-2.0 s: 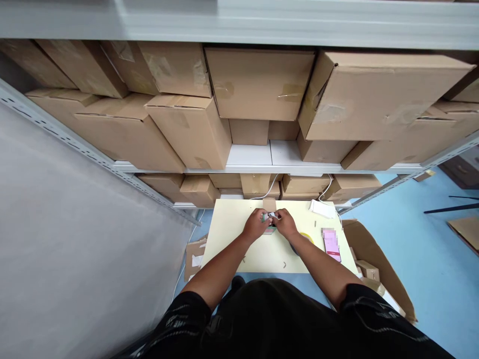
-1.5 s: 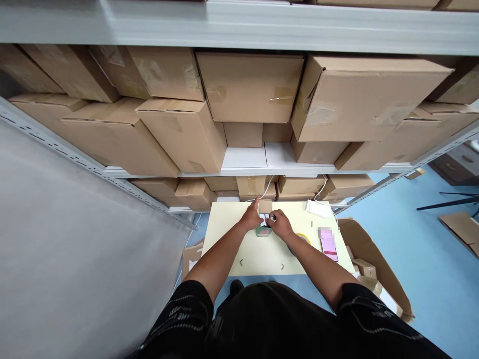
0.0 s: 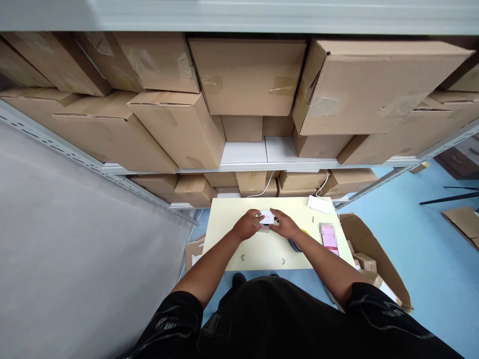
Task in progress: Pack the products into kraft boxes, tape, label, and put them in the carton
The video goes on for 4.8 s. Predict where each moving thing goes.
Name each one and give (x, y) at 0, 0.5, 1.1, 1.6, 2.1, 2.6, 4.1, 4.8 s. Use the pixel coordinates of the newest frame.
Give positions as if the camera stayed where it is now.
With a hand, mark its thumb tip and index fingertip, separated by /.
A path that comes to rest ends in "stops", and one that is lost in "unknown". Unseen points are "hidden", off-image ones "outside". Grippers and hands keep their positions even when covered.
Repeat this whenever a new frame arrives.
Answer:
small green and white product box: (266, 220) (265, 220) (266, 221) (262, 217) (235, 209) (223, 206) stops
left hand: (261, 225)/(265, 219) (260, 224)/(265, 217) (262, 230)/(259, 215) (255, 227)/(256, 218) (228, 216)/(229, 210) (215, 204)/(216, 195) (222, 204)/(227, 201) (222, 201)/(224, 203)
right hand: (270, 226)/(268, 209) (270, 222)/(268, 209) (275, 216)/(271, 213) (266, 222)/(264, 216) (237, 211)/(238, 206) (224, 209)/(226, 204) stops

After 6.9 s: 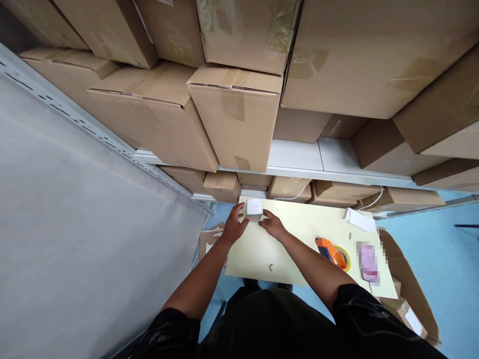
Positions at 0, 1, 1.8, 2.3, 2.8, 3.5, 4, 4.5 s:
left hand: (248, 218)/(246, 204) (241, 219)/(238, 211) (242, 286)/(235, 278) outside outside unknown
right hand: (258, 223)/(261, 210) (257, 222)/(261, 210) (267, 246)/(262, 235) (234, 327)/(226, 312) outside outside unknown

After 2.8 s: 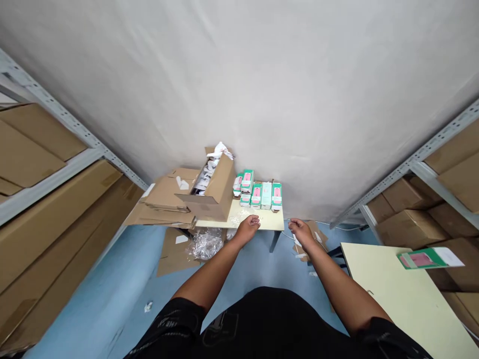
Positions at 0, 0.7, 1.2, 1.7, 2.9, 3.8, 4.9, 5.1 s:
folding kraft box: (171, 191) (171, 191) (171, 191) (175, 191) (141, 154) (249, 169) (426, 258) (424, 271)
left hand: (259, 224)/(259, 219) (214, 214)/(213, 211) (164, 212)/(163, 211) (157, 201)/(149, 201) (107, 175)/(102, 175) (215, 180)/(215, 174) (392, 234)/(396, 232) (403, 249)/(409, 249)
right hand: (290, 224)/(288, 220) (241, 209)/(241, 210) (192, 221)/(193, 221) (175, 216)/(178, 217) (165, 179)/(173, 181) (262, 194)/(262, 193) (415, 293)/(440, 306) (416, 292)/(437, 306)

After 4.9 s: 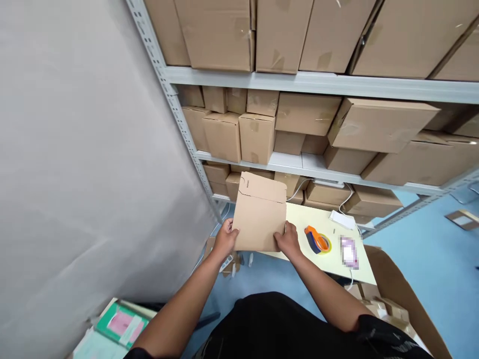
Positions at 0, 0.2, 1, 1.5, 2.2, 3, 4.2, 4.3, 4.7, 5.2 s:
folding kraft box: (260, 212) (266, 218) (297, 215) (296, 211) (297, 209) (297, 208) (293, 202) stops
left hand: (239, 228)/(239, 221) (251, 224)/(253, 219) (294, 218)/(293, 219) (295, 209)/(293, 206) (285, 216)/(289, 201) (287, 222)/(290, 214) (279, 207)/(279, 200) (279, 210)/(278, 200) (281, 211)/(281, 206) (280, 210)/(281, 210)
right hand: (277, 232)/(284, 221) (277, 231)/(284, 221) (294, 218)/(292, 215) (296, 217)/(293, 212) (308, 210)/(308, 201) (306, 209)/(306, 197) (303, 210)/(302, 209) (303, 209)/(301, 210) (302, 211)/(301, 213) (304, 212)/(304, 215)

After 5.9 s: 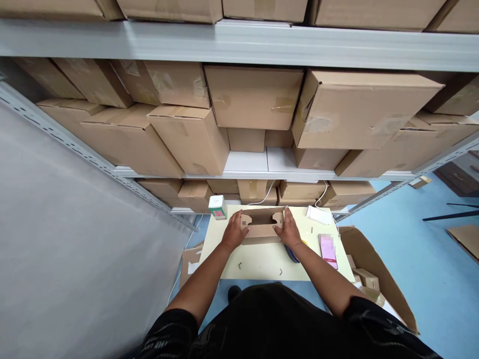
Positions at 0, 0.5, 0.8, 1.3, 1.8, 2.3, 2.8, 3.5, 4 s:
folding kraft box: (262, 224) (263, 226) (263, 226) (262, 226) (263, 226) (260, 232) (257, 235) stops
orange and blue tape dispenser: (293, 253) (293, 253) (293, 253) (299, 243) (306, 231) (247, 230) (242, 229) (241, 227) (237, 227)
left hand: (247, 227)/(243, 211) (248, 228)/(250, 218) (248, 227)/(251, 224) (248, 227)/(251, 223) (248, 227)/(250, 223) (246, 228)/(250, 226) (247, 213)/(247, 219) (243, 213)/(246, 218) (242, 220)/(240, 220)
right hand: (276, 225)/(284, 207) (276, 226)/(276, 221) (287, 226)/(284, 222) (289, 252)/(290, 243) (309, 232)/(312, 228) (260, 218)/(266, 217) (256, 219)/(264, 217) stops

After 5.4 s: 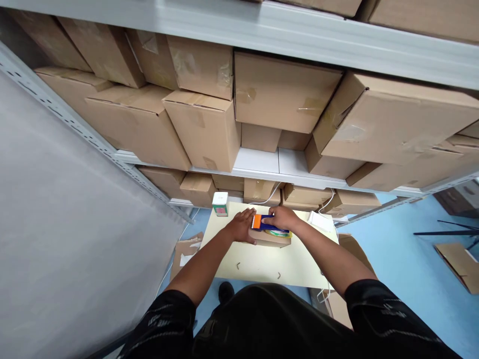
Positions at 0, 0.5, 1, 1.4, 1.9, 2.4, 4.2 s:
orange and blue tape dispenser: (269, 224) (277, 225) (313, 232) (326, 234) (316, 235) (310, 241) (314, 251)
right hand: (261, 222)/(270, 219) (268, 222)/(276, 220) (303, 226)/(310, 227) (316, 229)/(321, 229) (304, 231)/(311, 230) (296, 231)/(304, 236) (296, 228)/(294, 233)

